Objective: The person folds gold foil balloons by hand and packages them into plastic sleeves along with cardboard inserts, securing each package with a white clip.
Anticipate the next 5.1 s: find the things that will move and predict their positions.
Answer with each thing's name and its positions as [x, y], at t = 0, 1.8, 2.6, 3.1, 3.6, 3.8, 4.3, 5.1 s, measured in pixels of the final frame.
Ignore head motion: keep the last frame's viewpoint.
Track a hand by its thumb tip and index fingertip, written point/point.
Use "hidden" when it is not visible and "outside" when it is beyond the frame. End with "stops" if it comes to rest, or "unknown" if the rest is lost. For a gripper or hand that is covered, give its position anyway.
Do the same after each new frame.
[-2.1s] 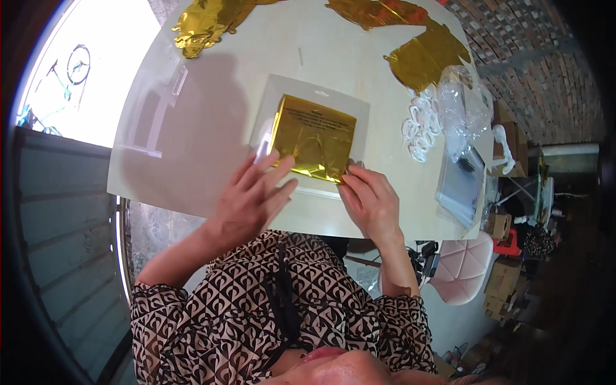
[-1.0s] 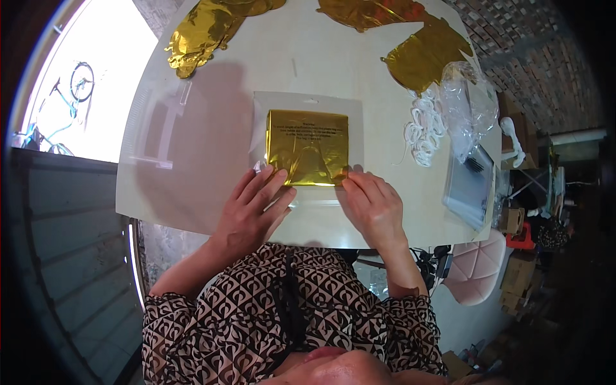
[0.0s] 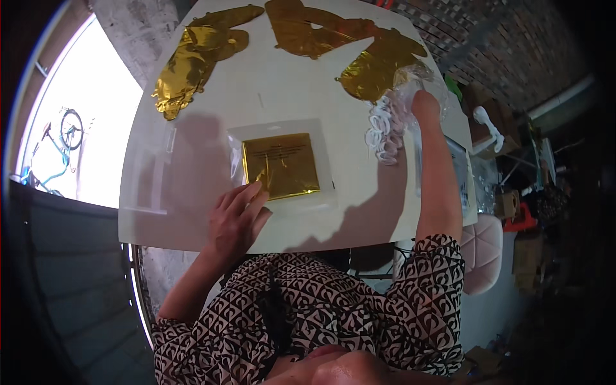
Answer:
left hand: [263, 215]/[263, 195] [291, 199]/[293, 187] [292, 197]/[294, 182] [303, 190]/[320, 171] [309, 191]/[321, 171] [310, 191]/[321, 170] [310, 191]/[323, 171] [317, 189]/[329, 167]
right hand: [416, 98]/[416, 100] [329, 199]/[332, 192] [333, 205]/[332, 197] [329, 206]/[329, 200] [328, 206]/[326, 199] [330, 208]/[328, 200] [329, 208]/[330, 202] [377, 280]/[380, 280]

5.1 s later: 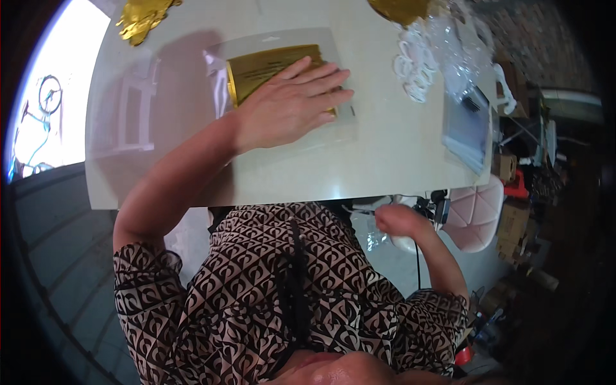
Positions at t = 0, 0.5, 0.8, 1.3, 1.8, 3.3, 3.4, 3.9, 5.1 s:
clear sleeve with folded gold balloons and card: [278, 82] [275, 79] [277, 87] [277, 87] [277, 87] [288, 133] [289, 133] [291, 136] [539, 170]
left hand: [328, 118]/[344, 92] [321, 117]/[347, 98] [309, 123]/[337, 103] [310, 111]/[332, 88] [252, 197]/[243, 160] [220, 180]/[213, 175] [215, 180]/[211, 172] [257, 200]/[275, 172] [199, 158]/[200, 138]
right hand: [380, 224]/[384, 223] [356, 226]/[354, 217] [354, 206]/[356, 205] [343, 200]/[344, 190] [381, 155]/[368, 140] [342, 162]/[348, 160] [342, 162]/[349, 160] [346, 163]/[363, 152] [527, 186]/[522, 179]

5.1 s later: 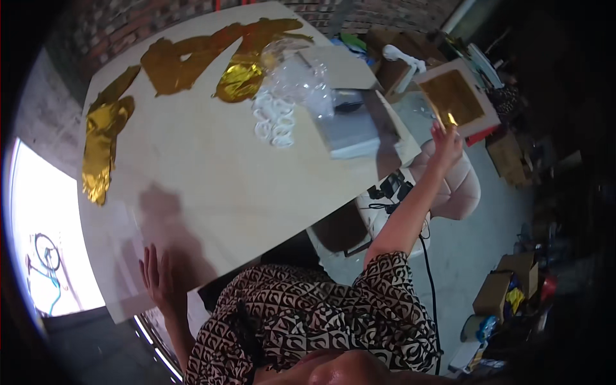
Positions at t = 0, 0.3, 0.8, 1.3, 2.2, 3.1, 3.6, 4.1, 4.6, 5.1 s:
clear sleeve with folded gold balloons and card: [454, 98] [352, 83] [252, 121] [252, 147] hidden hidden hidden hidden hidden hidden
gold foil letter A balloon: [185, 60] [185, 60] [185, 60] [185, 60] [185, 60] [165, 63] [169, 58] [173, 66] [200, 5] outside
gold foil letter A balloon: hidden hidden hidden hidden hidden hidden hidden hidden [170, 69] [182, 61]
left hand: [170, 267]/[164, 253] [194, 231]/[172, 200] [239, 164]/[239, 156] [225, 190]/[231, 183] [190, 220]/[188, 202] [144, 117]/[142, 99] [171, 100]/[167, 87] [172, 101]/[167, 90] [173, 102]/[171, 94] [176, 99]/[173, 91]
right hand: [450, 122]/[443, 122] [381, 113]/[371, 116] [277, 162]/[275, 140] [311, 149]/[300, 150] [271, 84]/[270, 72] [175, 91]/[184, 83] [179, 78]/[183, 79] [191, 53]/[193, 54] outside unknown

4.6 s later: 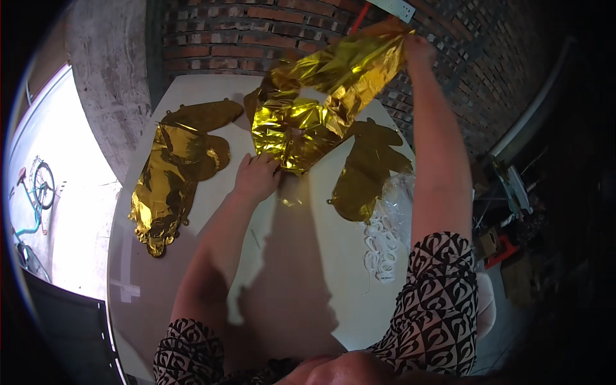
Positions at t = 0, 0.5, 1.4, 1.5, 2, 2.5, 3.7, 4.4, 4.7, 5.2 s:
gold foil letter A balloon: [342, 77] [442, 53] [325, 247] [318, 251] [271, 288] [270, 279] stops
gold foil letter A balloon: [294, 135] [311, 134] [302, 121] [304, 128] [290, 138] stops
gold foil letter F balloon: [175, 168] [175, 168] [175, 168] [175, 168] [175, 168] [181, 169] [186, 162] [249, 61] [286, 27] [361, 53]
left hand: [281, 172]/[281, 162] [287, 171]/[285, 159] [280, 100]/[272, 102] [280, 123]/[270, 116] [223, 278]/[222, 247] [152, 229]/[152, 217] [179, 217]/[174, 212] [205, 164]/[195, 151] stops
right hand: [410, 34]/[413, 39] [494, 10]/[498, 14] [330, 330]/[315, 324] [328, 333]/[313, 326] [311, 367]/[305, 349] outside [195, 144]/[205, 144] [275, 11]/[290, 14] outside outside/[416, 6]

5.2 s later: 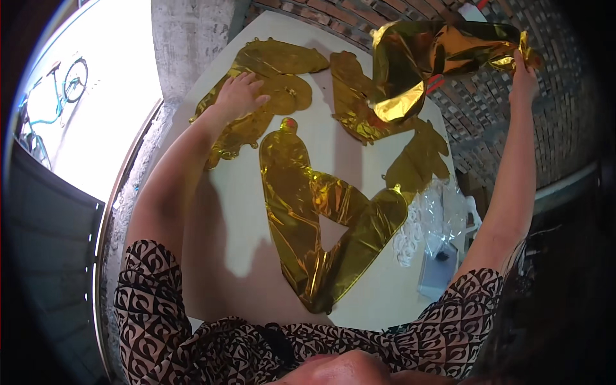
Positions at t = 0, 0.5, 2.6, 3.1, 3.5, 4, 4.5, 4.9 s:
gold foil letter A balloon: [325, 221] [325, 221] [325, 221] [299, 154] [293, 154] [274, 171] stops
gold foil letter F balloon: [443, 58] [425, 131] [333, 182] [329, 183] [331, 182] [338, 183] stops
gold foil lobed letter balloon: [419, 159] [419, 159] [419, 159] [419, 159] [419, 159] [419, 159] [419, 159] [413, 129]
left hand: [265, 97]/[259, 80] [254, 68]/[252, 64] [279, 185]/[281, 169] [282, 213]/[288, 197] [285, 213]/[291, 195] [355, 176]/[359, 152] [344, 168]/[347, 144] [359, 185]/[368, 163]
right hand: [502, 37]/[506, 45] [452, 156]/[456, 148] [324, 245]/[322, 232] [306, 260]/[302, 240] [333, 236]/[341, 215] [389, 161]/[388, 157] [385, 165]/[385, 153] [393, 150]/[393, 153]

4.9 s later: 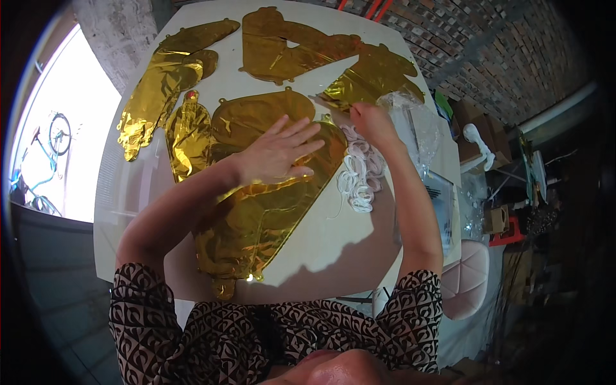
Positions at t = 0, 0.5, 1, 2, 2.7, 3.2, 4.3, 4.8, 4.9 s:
gold foil lobed letter balloon: [369, 79] [371, 76] [374, 77] [377, 75] [374, 71] [376, 71] [374, 72] [383, 65] [397, 61]
left hand: [308, 170]/[317, 138] [317, 152]/[324, 129] [329, 95]/[322, 99] [338, 105]/[335, 97] [341, 97]/[338, 93] [346, 93]/[343, 92] [344, 104]/[336, 93] [341, 109]/[337, 105] [346, 105]/[343, 99]
right hand: [353, 111]/[356, 114] [360, 112]/[361, 111] [353, 110]/[356, 111] [369, 90]/[366, 77] [359, 93]/[355, 83] [357, 95]/[356, 92] [362, 79]/[364, 81] [411, 40]/[411, 39] [455, 35]/[455, 34]

